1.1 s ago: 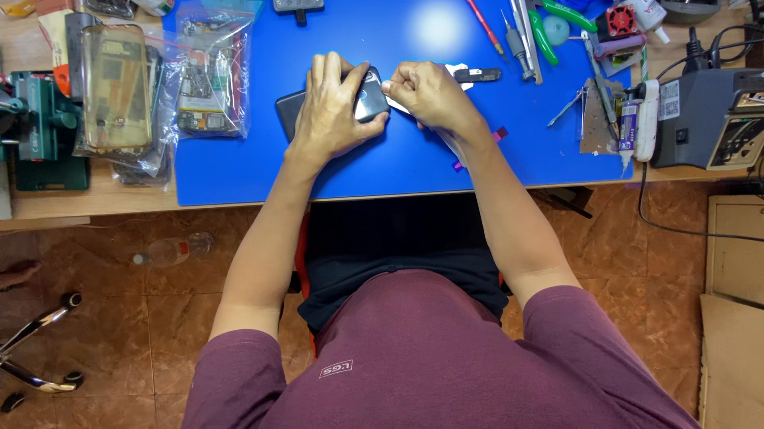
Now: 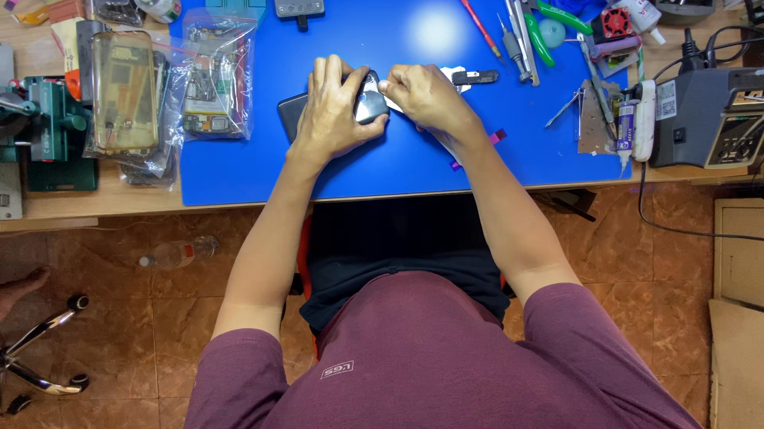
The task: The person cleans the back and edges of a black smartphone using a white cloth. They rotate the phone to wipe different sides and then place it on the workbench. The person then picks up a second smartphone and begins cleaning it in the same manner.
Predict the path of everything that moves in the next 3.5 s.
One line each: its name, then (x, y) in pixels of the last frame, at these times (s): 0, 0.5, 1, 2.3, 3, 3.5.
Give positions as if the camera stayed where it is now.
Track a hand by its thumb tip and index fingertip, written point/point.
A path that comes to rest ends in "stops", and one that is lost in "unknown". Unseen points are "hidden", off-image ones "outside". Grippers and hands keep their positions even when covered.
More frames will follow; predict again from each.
flat silver metal pry tool: (418, 120) (429, 134) (415, 121) (451, 68) stops
left hand: (386, 118)/(366, 67) (386, 114)/(368, 66) (386, 104)/(362, 71) (385, 102)/(360, 69) (386, 102)/(361, 77) (370, 57)/(351, 71)
right hand: (381, 82)/(399, 102) (388, 85)/(412, 104) (381, 64)/(402, 86) (421, 33)/(407, 12) (376, 115)/(380, 88) (377, 116)/(379, 80)

